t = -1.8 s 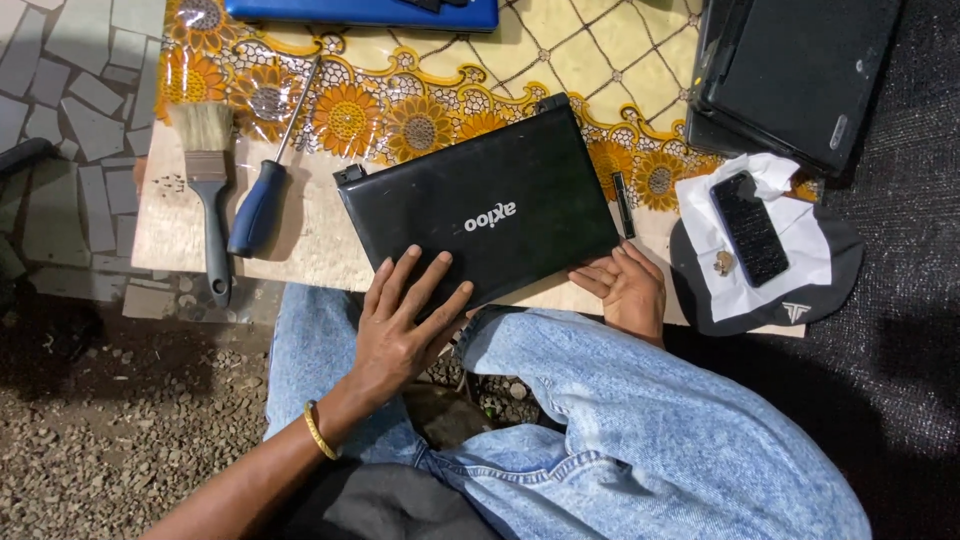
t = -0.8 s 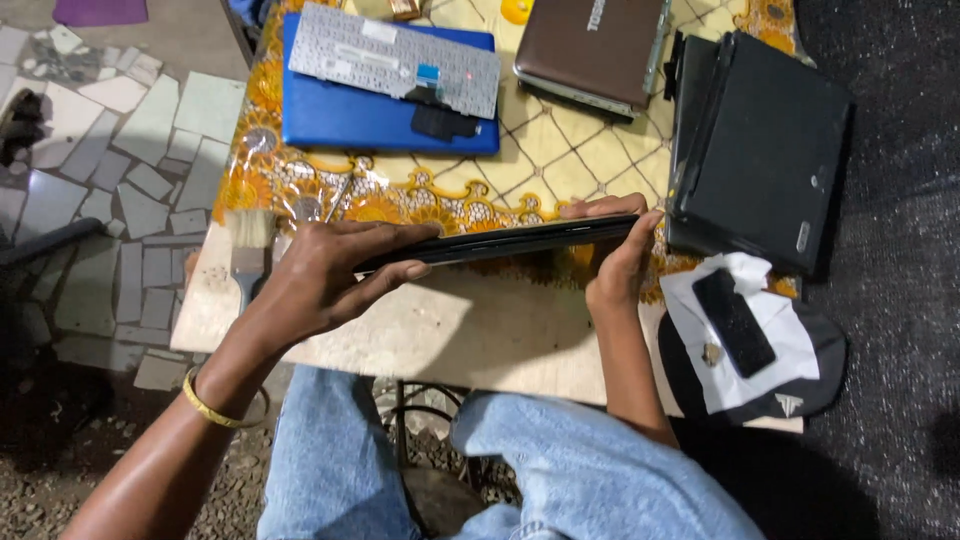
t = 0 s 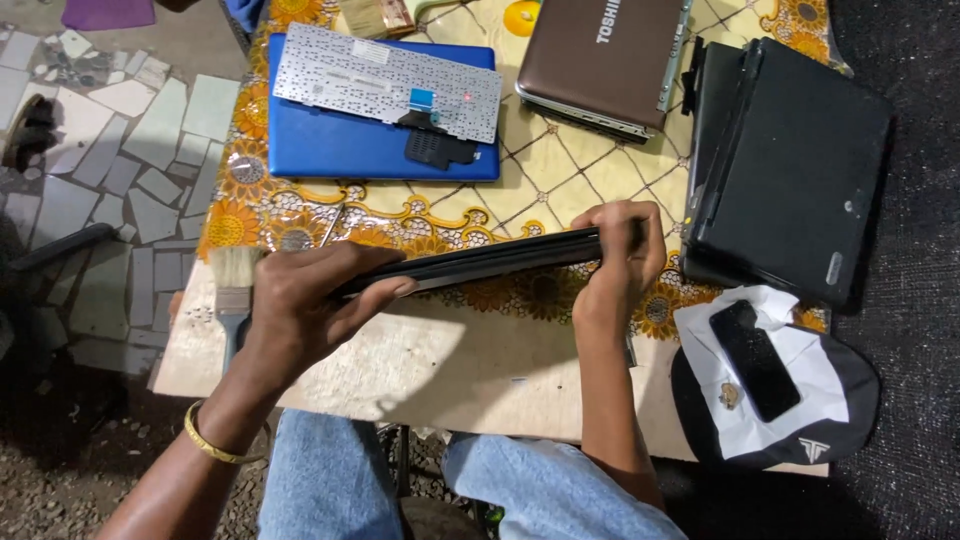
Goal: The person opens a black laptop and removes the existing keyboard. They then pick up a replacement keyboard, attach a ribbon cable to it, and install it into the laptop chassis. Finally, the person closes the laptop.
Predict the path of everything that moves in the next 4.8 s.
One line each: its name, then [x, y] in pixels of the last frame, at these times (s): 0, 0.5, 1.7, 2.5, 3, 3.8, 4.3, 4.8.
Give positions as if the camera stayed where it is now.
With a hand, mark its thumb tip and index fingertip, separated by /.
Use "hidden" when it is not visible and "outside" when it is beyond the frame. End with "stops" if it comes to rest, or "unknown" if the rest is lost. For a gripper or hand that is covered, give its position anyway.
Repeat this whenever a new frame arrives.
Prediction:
black Axioo laptop: [480, 262] [515, 264] [477, 341] [476, 337] [485, 326] [472, 329] [499, 331] [476, 326]
left hand: [402, 281]/[404, 262] [509, 278]/[463, 270] [484, 413]/[486, 394] [476, 423]/[488, 387] [468, 402]/[486, 374] [514, 242]/[502, 247] [481, 318]/[486, 304] [440, 420]/[446, 366]
right hand: [616, 199]/[600, 224] [623, 218]/[626, 231] [575, 369]/[598, 336] [539, 418]/[601, 345] [552, 410]/[579, 366] [550, 405]/[577, 346] [547, 410]/[576, 353] [541, 408]/[565, 347]

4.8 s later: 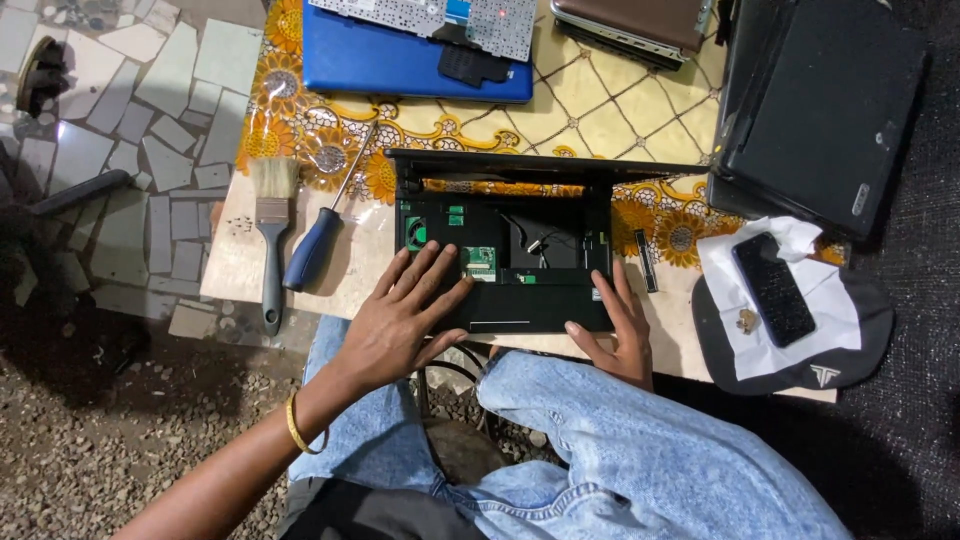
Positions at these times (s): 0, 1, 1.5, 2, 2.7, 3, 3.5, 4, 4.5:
black laptop keyboard with silver back: [427, 17] outside outside [64, 136] [404, 351] [399, 357] [441, 356] [420, 359] [497, 317]
black spacebar keycap: [646, 261] [646, 261] [646, 261] [646, 261] [646, 261] [646, 261] [656, 255] [719, 277] [578, 351]
left hand: [469, 330]/[476, 279] [418, 59]/outside [407, 28]/outside [84, 237]/[93, 266] [435, 411]/[421, 367] [419, 413]/[383, 426] [419, 375]/[439, 375] [367, 347]/[405, 322] [473, 337]/[463, 388]
right hand: [565, 327]/[589, 270] [637, 323]/[632, 306] [639, 322]/[632, 307] [643, 319]/[630, 308] [739, 313]/[720, 303] [642, 266]/[664, 268] [659, 255]/[660, 257] [694, 262]/[700, 259] [604, 373]/[580, 338]

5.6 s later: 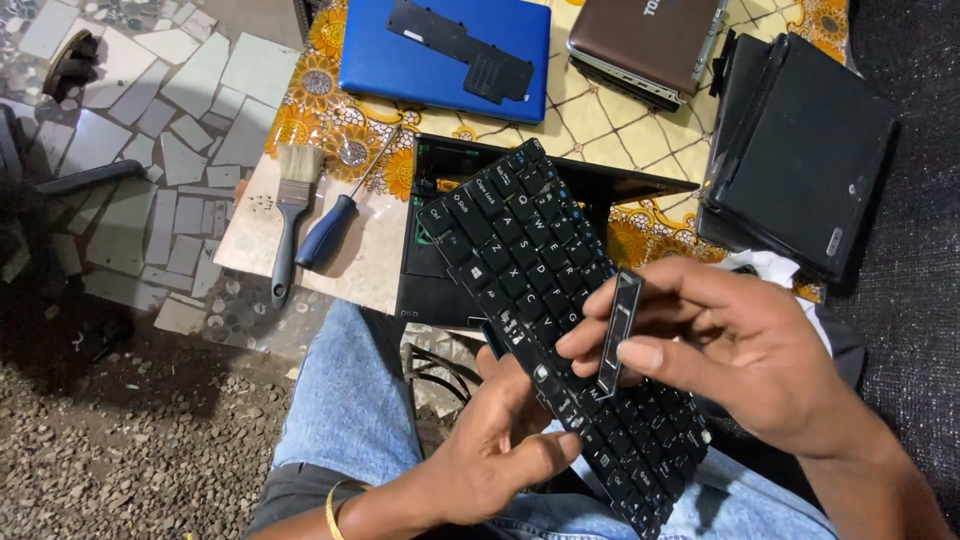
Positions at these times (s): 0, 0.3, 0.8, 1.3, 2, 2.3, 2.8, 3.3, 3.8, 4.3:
black laptop keyboard with silver back: [562, 333] [558, 334] [552, 332] [547, 326] [555, 326] [559, 327] [565, 326] [564, 322] [558, 311] [552, 299]
black spacebar keycap: [618, 333] [607, 363] [579, 353] [578, 359] [598, 336] [601, 319] [602, 310] [602, 313] [592, 329] [612, 329]
left hand: [572, 436]/[588, 368] [571, 446]/[599, 364] [572, 443]/[598, 356] [571, 438]/[588, 365] [583, 411]/[582, 384] [585, 402]/[566, 384] [588, 396]/[571, 379] [584, 392]/[586, 365] [586, 407]/[593, 366] [589, 412]/[599, 361]
right hand: [632, 348]/[595, 297] [609, 380]/[591, 339] [579, 391]/[578, 338] [573, 385]/[571, 336] [602, 340]/[616, 322] [601, 313]/[616, 303] [601, 307]/[624, 293] [597, 311]/[620, 298] [600, 332]/[601, 309] [621, 320]/[607, 321]

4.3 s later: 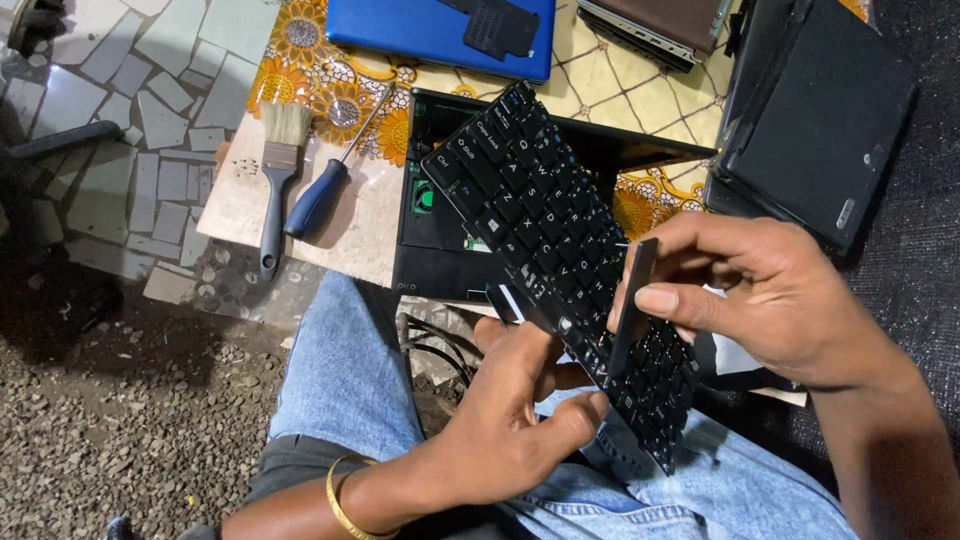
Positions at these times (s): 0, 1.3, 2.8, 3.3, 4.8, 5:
black laptop keyboard with silver back: [562, 273] [595, 287] [593, 287] [590, 287] [594, 306] [592, 308]
black spacebar keycap: [631, 307] [606, 357] [618, 348] [617, 344] [600, 327] [592, 328]
left hand: [601, 392]/[612, 340] [618, 416]/[627, 392] [622, 414]/[616, 388] [618, 413]/[642, 365] [609, 403]/[626, 367] [612, 400]/[628, 363]
right hand: [639, 298]/[622, 297] [609, 330]/[595, 326] [613, 306]/[608, 328] [610, 305]/[608, 326] [590, 282]/[579, 301] [583, 288]/[574, 298]

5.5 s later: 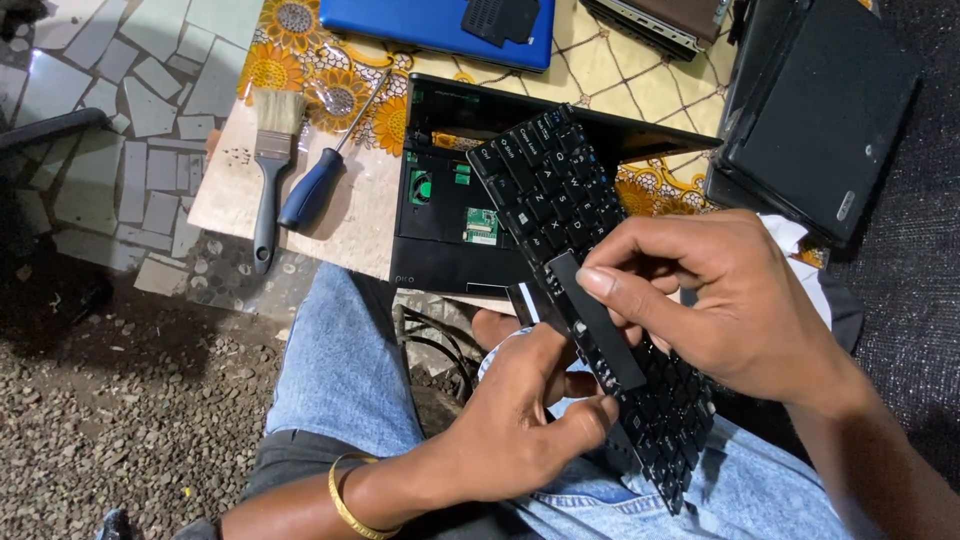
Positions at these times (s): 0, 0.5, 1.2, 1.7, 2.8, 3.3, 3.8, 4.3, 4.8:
black laptop keyboard with silver back: [593, 303] [590, 299] [585, 300] [577, 303] [554, 279] [546, 263] [564, 288] [568, 295] [572, 305]
black spacebar keycap: [597, 322] [594, 324] [584, 322] [569, 315] [540, 290] [532, 293] [561, 308] [572, 313] [585, 318]
left hand: [612, 395]/[638, 345] [609, 396]/[635, 344] [606, 393]/[619, 354] [596, 390]/[596, 364] [577, 367]/[564, 349] [580, 372]/[522, 367] [602, 371]/[596, 340] [606, 375]/[603, 336] [622, 385]/[609, 348]
right hand: [589, 281]/[579, 291] [587, 287]/[585, 293] [575, 291]/[578, 301] [562, 287]/[561, 290] [554, 320]/[562, 301] [539, 324]/[552, 311] [545, 294]/[557, 268] [568, 284]/[564, 276] [579, 283]/[568, 280]

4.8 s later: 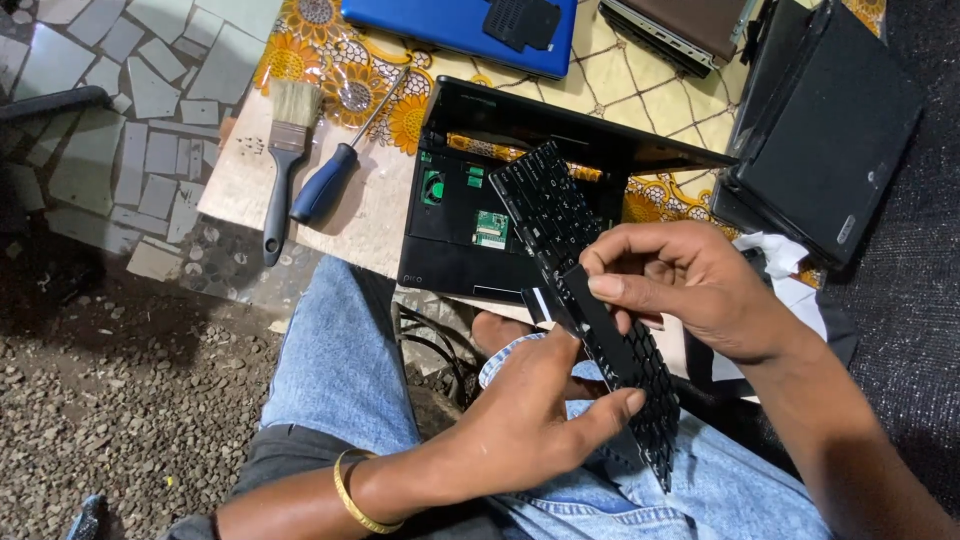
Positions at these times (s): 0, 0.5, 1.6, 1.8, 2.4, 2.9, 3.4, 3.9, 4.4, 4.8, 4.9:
black laptop keyboard with silver back: [588, 312] [590, 310] [596, 317] [595, 315] [601, 329] [602, 328] [605, 330] [601, 321] [598, 321] [593, 298] [594, 304]
black spacebar keycap: [600, 326] [605, 327] [608, 341] [612, 339] [618, 348] [615, 348] [619, 345] [612, 347] [616, 343] [624, 325] [640, 315]
left hand: [636, 394]/[622, 356] [637, 392]/[625, 352] [639, 395]/[608, 379] [640, 398]/[626, 359] [645, 407]/[590, 400] [638, 404]/[587, 400] [640, 402]/[582, 399] [633, 394]/[603, 384] [654, 406]/[641, 356] [634, 378]/[588, 373] [628, 358]/[577, 361]
right hand: [596, 290]/[584, 287] [599, 288]/[593, 290] [602, 304]/[593, 311] [607, 301]/[598, 311] [613, 310]/[600, 319] [615, 309]/[599, 314] [616, 307]/[606, 316] [614, 313]/[601, 319] [617, 306]/[601, 307] [624, 294]/[627, 303] [645, 281]/[645, 285]

